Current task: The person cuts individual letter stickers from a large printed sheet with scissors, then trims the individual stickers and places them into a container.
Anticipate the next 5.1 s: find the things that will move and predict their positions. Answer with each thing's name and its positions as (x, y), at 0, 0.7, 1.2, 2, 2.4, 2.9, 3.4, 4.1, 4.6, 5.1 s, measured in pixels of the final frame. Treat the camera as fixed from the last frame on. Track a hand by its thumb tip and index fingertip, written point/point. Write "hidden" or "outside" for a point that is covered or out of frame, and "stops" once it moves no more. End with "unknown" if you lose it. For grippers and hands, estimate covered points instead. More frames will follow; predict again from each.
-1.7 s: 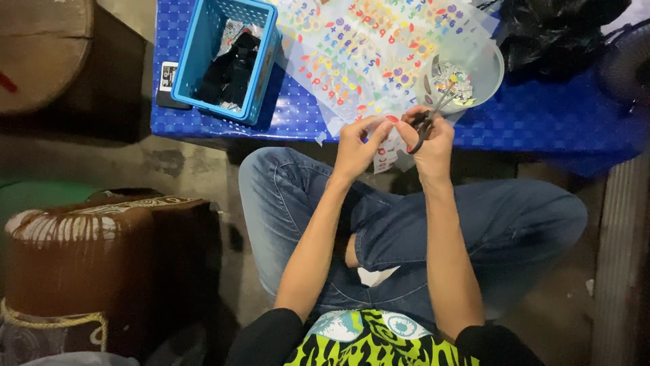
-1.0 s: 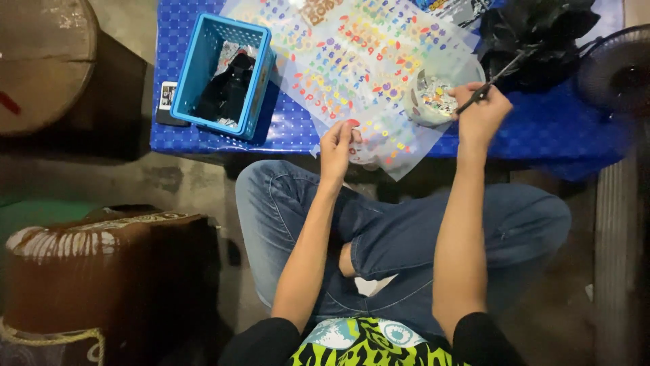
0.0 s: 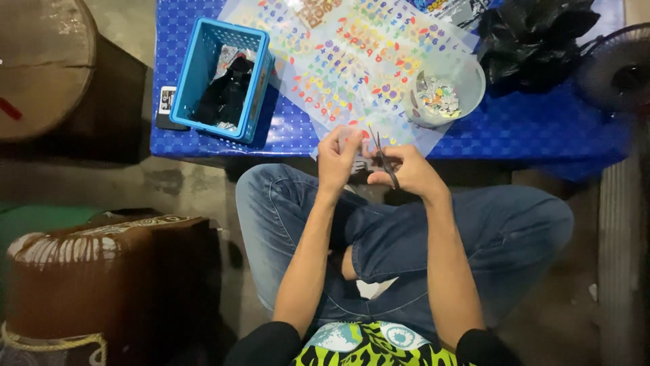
translucent strip of red letter stickers: (361, 150) (369, 159) (368, 164) stops
left hand: (359, 132)/(362, 140) (375, 135)/(375, 151) (378, 136)/(372, 152) (376, 134)/(370, 153) (376, 132)/(374, 146) (377, 134)/(374, 149) (379, 137)/(376, 147) (376, 139)/(376, 141) stops
right hand: (366, 181)/(382, 173) (367, 180)/(391, 176) (367, 179)/(390, 179) (370, 174)/(391, 179) (370, 175)/(389, 178) (375, 177)/(393, 179) (375, 179)/(396, 180) (376, 181)/(397, 181) (368, 177)/(387, 175) (368, 178)/(393, 177)

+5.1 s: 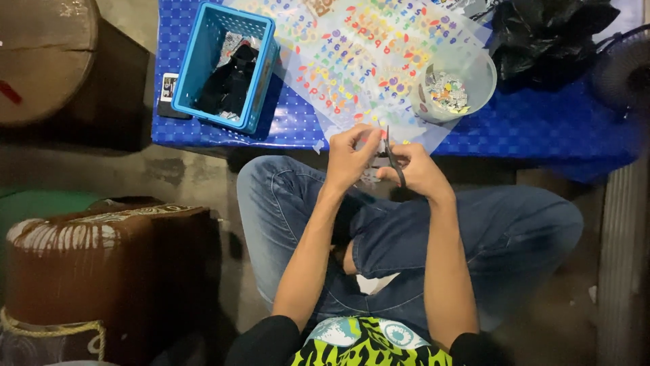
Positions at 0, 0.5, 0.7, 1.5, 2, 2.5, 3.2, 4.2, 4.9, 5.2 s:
black-handled scissors: (390, 156) (392, 153) (391, 153) (391, 156) (393, 159) (392, 160) (415, 135) (408, 140) (379, 145) (376, 147)
translucent strip of red letter stickers: (373, 166) (371, 169) (370, 167) (369, 171) (367, 170) (368, 170) (376, 146) (326, 120) (334, 123) (326, 125)
left hand: (378, 134)/(379, 137) (378, 135)/(382, 135) (377, 137)/(382, 135) (373, 137)/(376, 137) (374, 141)/(376, 141) (373, 141)/(377, 141) (374, 136)/(374, 131) (365, 115)/(367, 125) (371, 118)/(369, 130) (362, 115)/(363, 130)
right hand: (372, 175)/(397, 175) (376, 172)/(397, 176) (376, 171)/(398, 177) (375, 175)/(397, 180) (375, 176)/(395, 180) (376, 176)/(392, 180) (383, 137)/(395, 124) (381, 141)/(389, 135) (360, 160)/(371, 161) (360, 163)/(371, 164)

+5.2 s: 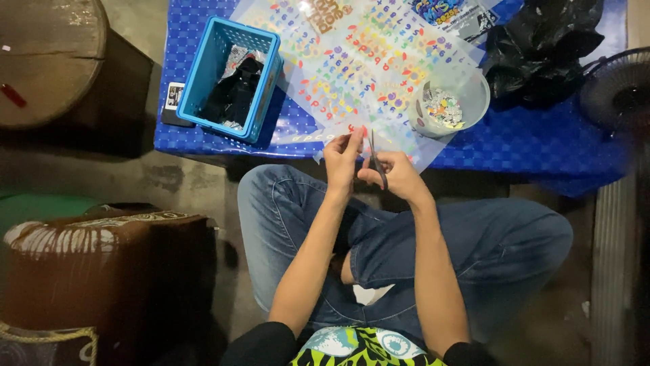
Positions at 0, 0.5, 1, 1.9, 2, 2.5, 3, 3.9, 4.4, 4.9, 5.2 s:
black-handled scissors: (374, 159) (375, 160) (383, 154) (384, 154) (384, 154) (384, 154) (383, 155) (386, 157) (387, 160) stops
translucent strip of red letter stickers: (327, 136) (329, 138) (336, 135) (341, 134) stops
left hand: (361, 127)/(362, 142) (366, 128)/(367, 138) (373, 132)/(373, 142) (378, 136)/(377, 144) (377, 136)/(374, 143) (380, 138)/(377, 145) (378, 137)/(375, 147) (382, 139)/(378, 150) (379, 143)/(375, 152) (377, 136)/(374, 145) (375, 136)/(372, 147)
right hand: (358, 174)/(369, 175) (358, 175)/(367, 178) (359, 163)/(374, 170) (366, 166)/(378, 177) (366, 166)/(378, 176) (367, 170)/(378, 174) (365, 170)/(379, 175) (368, 171)/(382, 179) (371, 174)/(387, 181) (377, 173)/(382, 177) (382, 171)/(381, 175)

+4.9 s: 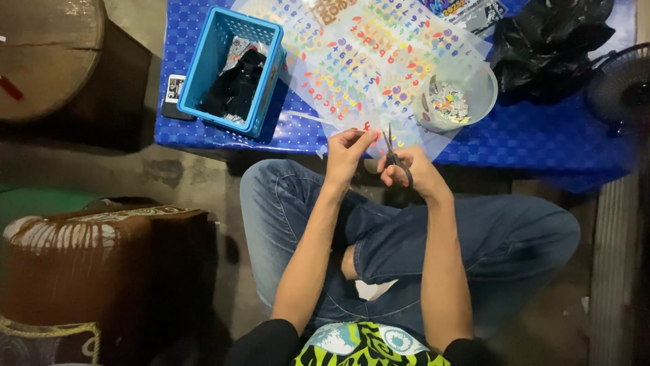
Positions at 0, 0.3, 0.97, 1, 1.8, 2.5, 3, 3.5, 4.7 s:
black-handled scissors: (392, 157) (394, 155) (393, 161) (393, 161) (438, 144) (424, 130) (424, 130) (413, 151) (393, 148)
translucent strip of red letter stickers: (343, 124) (344, 125) (345, 121) (345, 121) (343, 124) (361, 123) (365, 114) (352, 112) (368, 116)
left hand: (379, 131)/(376, 141) (378, 131)/(374, 142) (377, 128)/(375, 139) (377, 127)/(375, 138) (378, 127)/(377, 135) (388, 136)/(390, 145) (386, 136)/(389, 144) (370, 127)/(375, 135) (382, 133)/(384, 136)
right hand: (379, 169)/(384, 173) (384, 167)/(383, 171) (397, 172)/(382, 179) (396, 173)/(382, 180) (446, 161)/(407, 154) (392, 137)/(404, 132) (389, 138)/(401, 132) (382, 151)/(393, 147) (369, 156)/(383, 168)

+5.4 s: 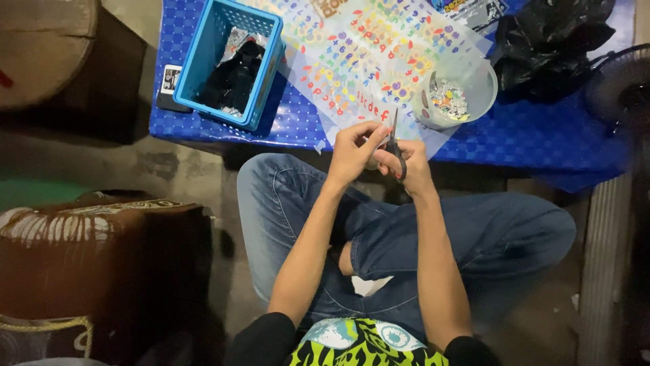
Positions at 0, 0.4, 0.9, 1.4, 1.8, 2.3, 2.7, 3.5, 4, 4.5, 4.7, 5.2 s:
black-handled scissors: (393, 144) (387, 153) (394, 158) (426, 129) (428, 134) (425, 132) (397, 153) (388, 152) stops
translucent strip of red letter stickers: (371, 108) (375, 115) (368, 109) (400, 126) (414, 116) (408, 118) (375, 114) (389, 122) (392, 122) stops
left hand: (384, 129)/(388, 133) (370, 133)/(374, 137) (362, 123)/(364, 128) (377, 128)/(375, 120) (388, 131)/(387, 126) (386, 129)/(383, 132) (362, 115)/(366, 120) (379, 125)/(380, 129) (380, 126)/(381, 132) (381, 128)/(381, 137) stops
right hand: (371, 151)/(383, 167) (368, 165)/(379, 174) (378, 176)/(385, 175) (395, 131)/(407, 138) (401, 126)/(410, 140) (394, 130)/(406, 141) (365, 165)/(375, 155) (368, 167)/(378, 164) (370, 167)/(384, 170) stops

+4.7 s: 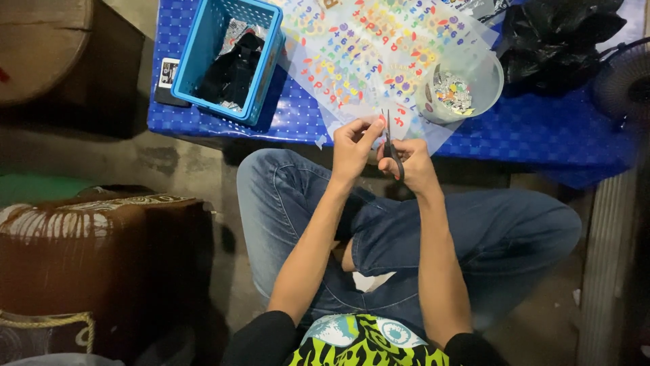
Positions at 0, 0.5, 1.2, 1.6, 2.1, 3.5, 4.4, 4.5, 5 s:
translucent strip of red letter stickers: (396, 118) (398, 119) (398, 119) (397, 119) (396, 119) (389, 120) (380, 119) stops
left hand: (382, 123)/(382, 131) (385, 124)/(384, 133) (383, 124)/(383, 130) (382, 124)/(382, 127) (383, 124)/(384, 126) (382, 128)/(382, 138) (385, 132)/(383, 141) (382, 132)/(380, 141) (381, 136)/(379, 142)

